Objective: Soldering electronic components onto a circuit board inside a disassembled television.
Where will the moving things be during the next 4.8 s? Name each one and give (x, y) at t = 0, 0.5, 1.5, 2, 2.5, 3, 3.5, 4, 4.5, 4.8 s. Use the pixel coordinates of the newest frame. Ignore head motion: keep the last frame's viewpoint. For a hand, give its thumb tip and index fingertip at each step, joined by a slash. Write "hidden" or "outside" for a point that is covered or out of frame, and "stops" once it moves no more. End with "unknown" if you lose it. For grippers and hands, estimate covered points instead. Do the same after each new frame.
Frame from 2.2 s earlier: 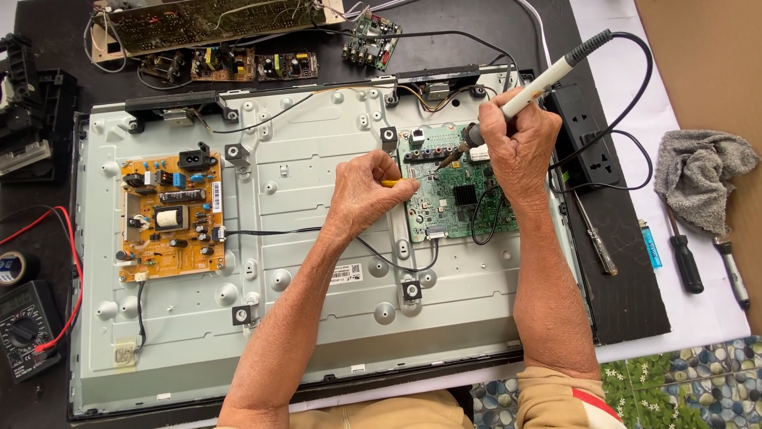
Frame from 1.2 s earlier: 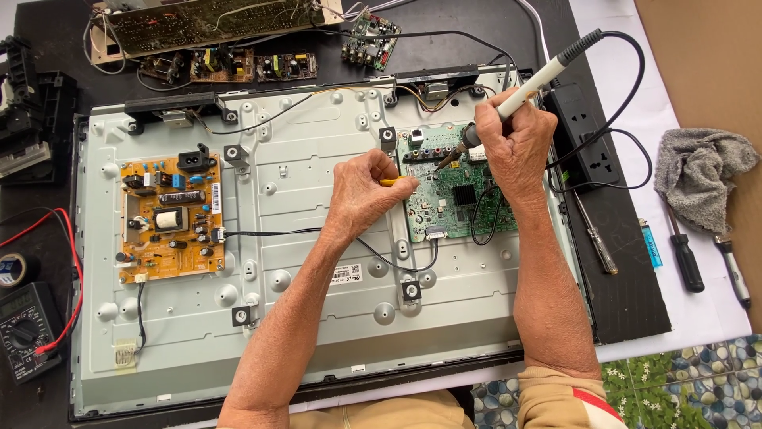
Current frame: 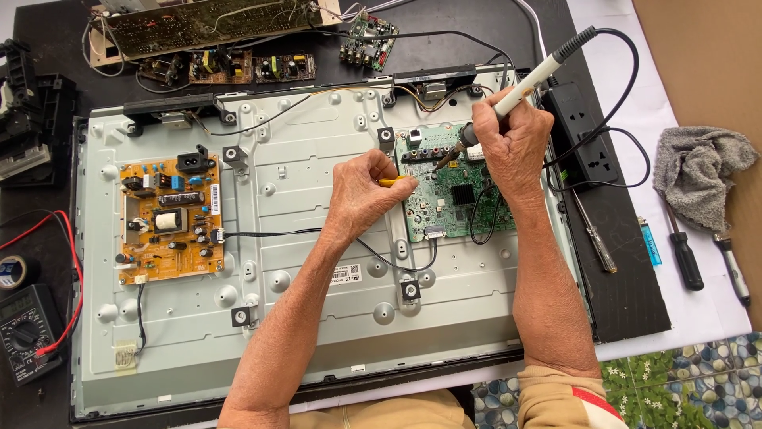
left hand: (409, 184)/(397, 178) (407, 186)/(394, 172) (404, 181)/(388, 170) (403, 181)/(388, 170) (403, 181)/(387, 170) (402, 181)/(386, 168) (407, 183)/(389, 169) (406, 187)/(384, 173) stops

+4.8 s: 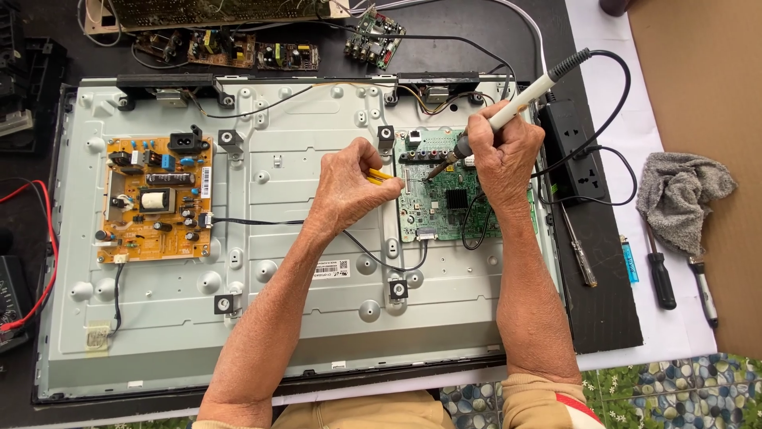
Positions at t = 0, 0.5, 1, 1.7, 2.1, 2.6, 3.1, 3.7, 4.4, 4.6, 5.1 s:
yellow solder wire spool: (380, 175) (379, 176) (380, 176) (381, 177) (382, 177) (381, 179) (382, 178) (382, 179) (382, 180) (382, 179) (379, 190)
left hand: (401, 184)/(379, 170) (401, 184)/(379, 169) (400, 185)/(379, 172) (401, 185)/(380, 174) (403, 186)/(380, 176) (403, 186)/(379, 178) (404, 185)/(378, 178) (402, 184)/(377, 178) (403, 185)/(378, 178) (403, 185)/(378, 176) (396, 199)/(379, 181)

